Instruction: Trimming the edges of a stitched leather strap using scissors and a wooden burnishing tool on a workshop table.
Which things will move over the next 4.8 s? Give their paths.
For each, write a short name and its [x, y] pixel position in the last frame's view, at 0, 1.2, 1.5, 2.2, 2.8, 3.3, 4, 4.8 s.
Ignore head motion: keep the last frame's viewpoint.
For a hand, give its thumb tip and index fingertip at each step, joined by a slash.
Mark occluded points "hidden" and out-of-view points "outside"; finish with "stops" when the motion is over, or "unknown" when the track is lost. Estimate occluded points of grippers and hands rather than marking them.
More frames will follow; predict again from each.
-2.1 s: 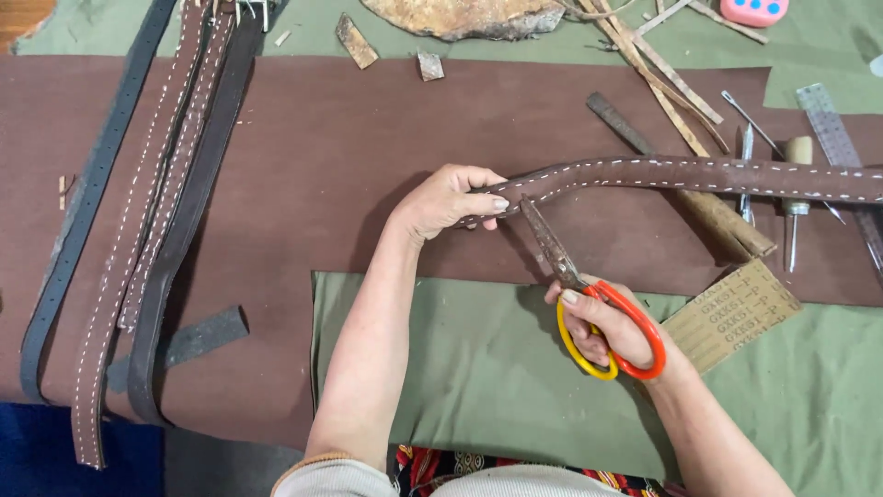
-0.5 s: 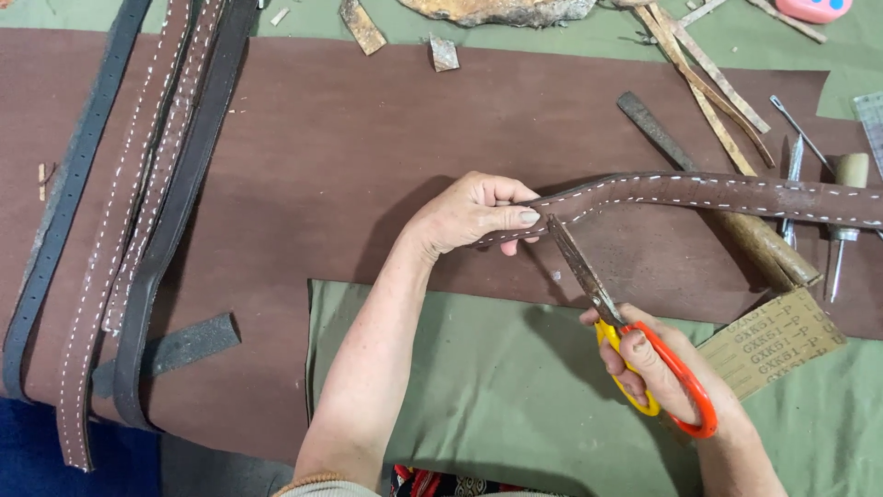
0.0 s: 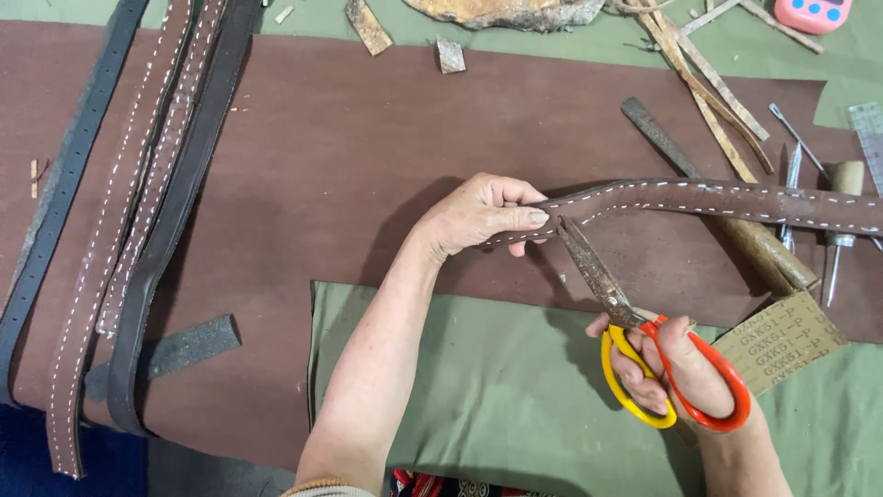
scissors with red and yellow handles: [628, 319] [613, 324] [610, 320] [613, 323] [611, 319] [610, 318] [613, 320] [616, 324]
brown leather strap with white stitching: [698, 197] [687, 186] [689, 182] [698, 176] stops
right hand: [673, 311]/[594, 350] [616, 340]/[585, 325] [617, 339]/[583, 325] [619, 343]/[587, 326] [621, 336]/[583, 318] [624, 332]/[583, 314] [613, 340]/[588, 321] [611, 354]/[587, 323]

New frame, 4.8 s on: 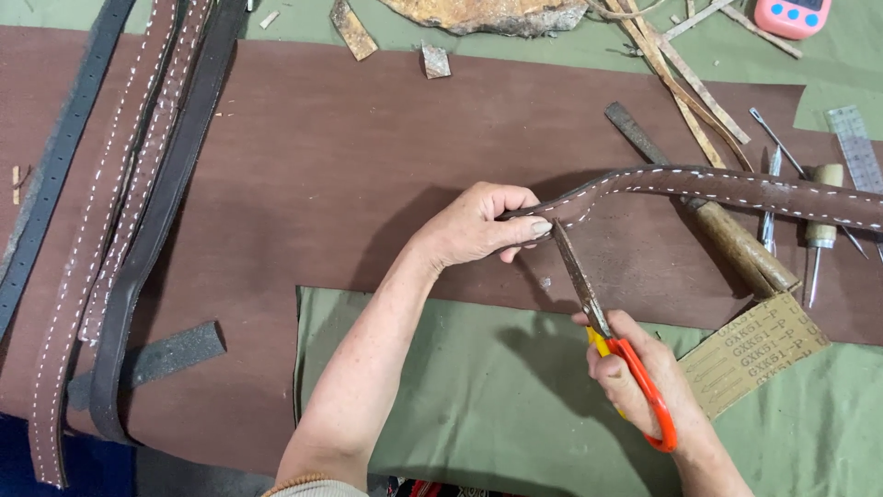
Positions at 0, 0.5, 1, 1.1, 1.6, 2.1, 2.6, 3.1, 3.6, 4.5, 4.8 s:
scissors with red and yellow handles: [602, 327] [599, 334] [600, 337] [600, 339] [600, 338] [605, 335] [621, 326] [606, 333] [609, 338] [610, 346] [598, 349]
brown leather strap with white stitching: [683, 181] [684, 182] [688, 184] [689, 187] [690, 185] [701, 183] [731, 179] [707, 188] [707, 188] [714, 192] [705, 200]
left hand: [546, 227]/[530, 239] [547, 234]/[525, 247] [546, 240]/[532, 250] [545, 243]/[534, 251] [547, 243]/[526, 254] [552, 234]/[549, 237] [625, 335]/[640, 296] [655, 309]/[647, 345] [654, 307]/[641, 346] [655, 275]/[644, 303] [622, 255]/[627, 294]
right hand: [596, 357]/[573, 326] [574, 356]/[575, 336] [581, 352]/[580, 347] [584, 354]/[580, 348] [581, 357]/[575, 337] [586, 350]/[585, 349] [592, 334]/[590, 316] [593, 355]/[594, 343] [599, 358]/[600, 360] [595, 367]/[598, 347] [582, 368]/[589, 340]

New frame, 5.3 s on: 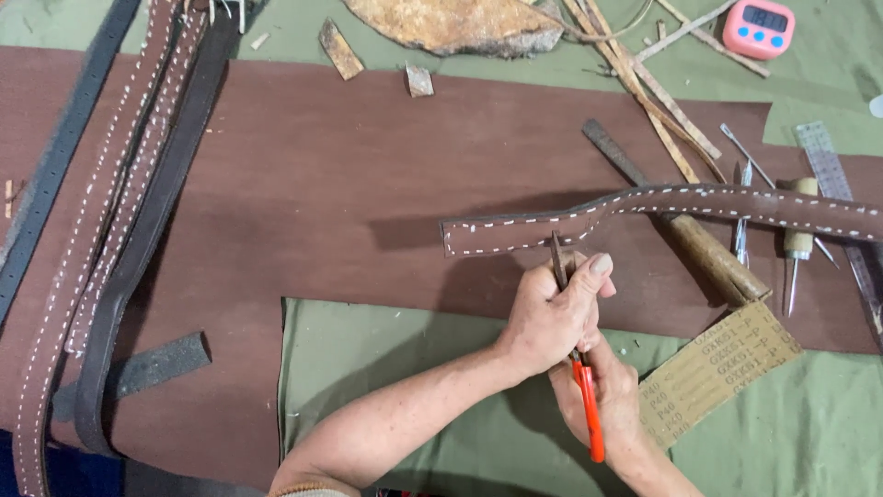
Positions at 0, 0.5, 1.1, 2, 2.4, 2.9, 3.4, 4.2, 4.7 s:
scissors with red and yellow handles: [575, 347] [581, 346] [580, 334] [562, 333] [565, 334] stops
brown leather strap with white stitching: [671, 199] [682, 198] [685, 207] [655, 214] stops
left hand: [605, 260]/[600, 299] [614, 263]/[608, 294] [535, 225]/[543, 231] [513, 222]/[524, 233] [510, 223]/[522, 235] [513, 223]/[524, 231] [516, 222]/[524, 230] [521, 230]/[531, 246] [522, 230]/[534, 252]
right hand: [559, 365]/[574, 363] [561, 359]/[566, 347] [553, 348]/[556, 340] [566, 334]/[530, 343] [597, 337]/[531, 351] [591, 327]/[533, 350] [614, 335]/[539, 359] [562, 341]/[541, 351] [542, 350]/[546, 361]

